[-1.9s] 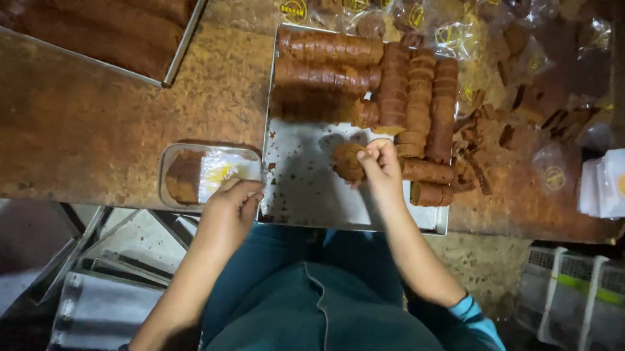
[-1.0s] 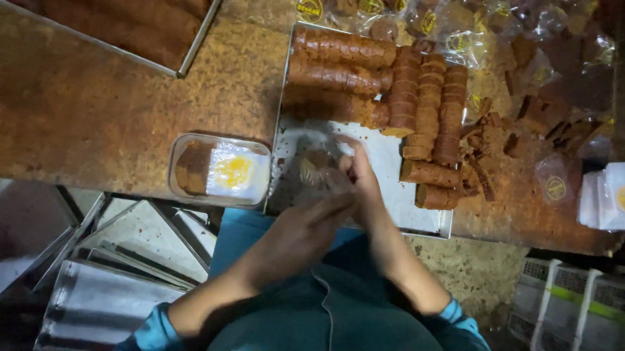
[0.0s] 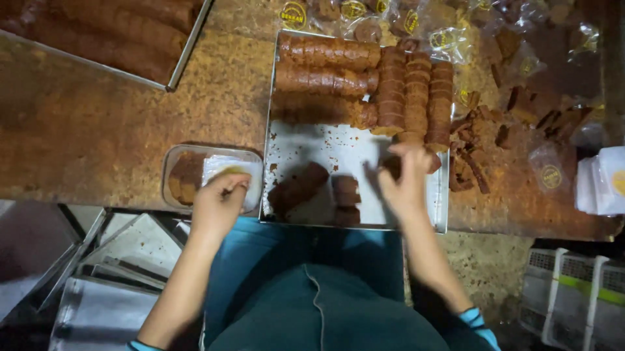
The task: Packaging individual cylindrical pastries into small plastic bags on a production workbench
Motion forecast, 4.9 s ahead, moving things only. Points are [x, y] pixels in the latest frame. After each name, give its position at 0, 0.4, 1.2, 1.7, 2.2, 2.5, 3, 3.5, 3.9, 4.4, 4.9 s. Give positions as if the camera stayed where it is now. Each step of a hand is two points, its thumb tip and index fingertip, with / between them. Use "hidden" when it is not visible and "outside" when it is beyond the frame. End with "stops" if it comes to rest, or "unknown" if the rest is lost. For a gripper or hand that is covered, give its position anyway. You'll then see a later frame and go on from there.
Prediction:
round brown pastry slice: hidden [413, 152] [367, 183] [334, 192] hidden hidden hidden hidden hidden hidden hidden
round brown pastry slice: hidden hidden hidden [392, 193] [392, 193] [386, 197] [390, 179] [328, 195] [329, 186] [329, 177] [342, 155]
clear plastic bag with yellow logo: [229, 177] [236, 180] [270, 177] [300, 177] hidden hidden hidden hidden hidden hidden hidden
clear plastic bag with yellow logo: hidden hidden [234, 176] [234, 176] [232, 175] [234, 175] [234, 174] [304, 164] [308, 140] [332, 149] [338, 140]
left hand: [246, 187]/[251, 178] [238, 185]/[237, 178] [266, 200]/[279, 172] [315, 213]/[334, 190] [246, 199]/[253, 181] [249, 192]/[253, 187] [241, 196]/[255, 186] [311, 199]/[327, 174] [318, 186]/[327, 166] [325, 193]/[334, 162] [349, 202]/[360, 183]
right hand: [382, 172]/[390, 151] [406, 162]/[418, 133] [367, 192]/[383, 175] [319, 213]/[329, 188] [411, 161]/[421, 135] [379, 219]/[384, 182] [391, 180]/[403, 167] [329, 211]/[318, 189] [339, 201]/[329, 182] [340, 172]/[339, 164] [352, 172]/[361, 176]

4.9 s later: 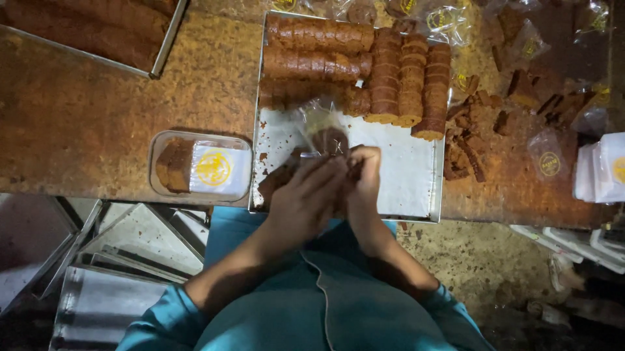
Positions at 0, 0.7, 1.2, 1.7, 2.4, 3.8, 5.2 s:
round brown pastry slice: [330, 143] [379, 145] hidden hidden hidden hidden hidden
clear plastic bag with yellow logo: [322, 129] [381, 151] [378, 16] hidden hidden hidden hidden
clear plastic bag with yellow logo: hidden [327, 144] [329, 137] [348, 212] [297, 190] hidden hidden
clear plastic bag with yellow logo: [215, 168] [215, 168] [215, 168] [215, 168] [215, 168] [220, 168] [321, 56]
left hand: [337, 192]/[348, 173] [360, 193]/[353, 160] [348, 149]/[342, 143] [334, 190]/[337, 179] [281, 197]/[276, 192] [244, 186]/[248, 182] [249, 193]/[252, 181]
right hand: [342, 161]/[351, 165] [389, 141]/[389, 124] [448, 153]/[506, 113] [356, 199]/[355, 194] [348, 173]/[345, 148] [343, 214]/[328, 188] [430, 185]/[430, 154]

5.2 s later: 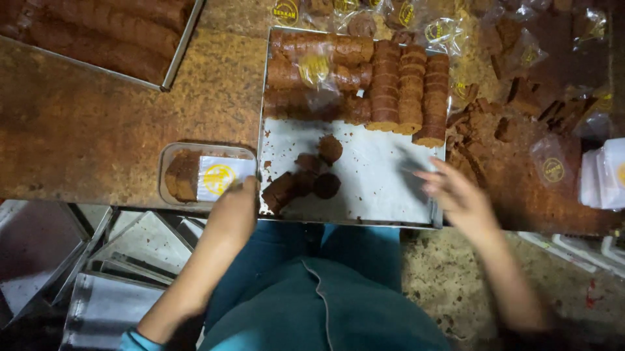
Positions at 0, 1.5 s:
clear plastic bag with yellow logo: [221, 178] [299, 165]
round brown pastry slice: [326, 185] [316, 171]
left hand: [252, 202]/[255, 191] [302, 208]/[323, 182]
right hand: [428, 191]/[427, 160] [307, 163]/[299, 154]

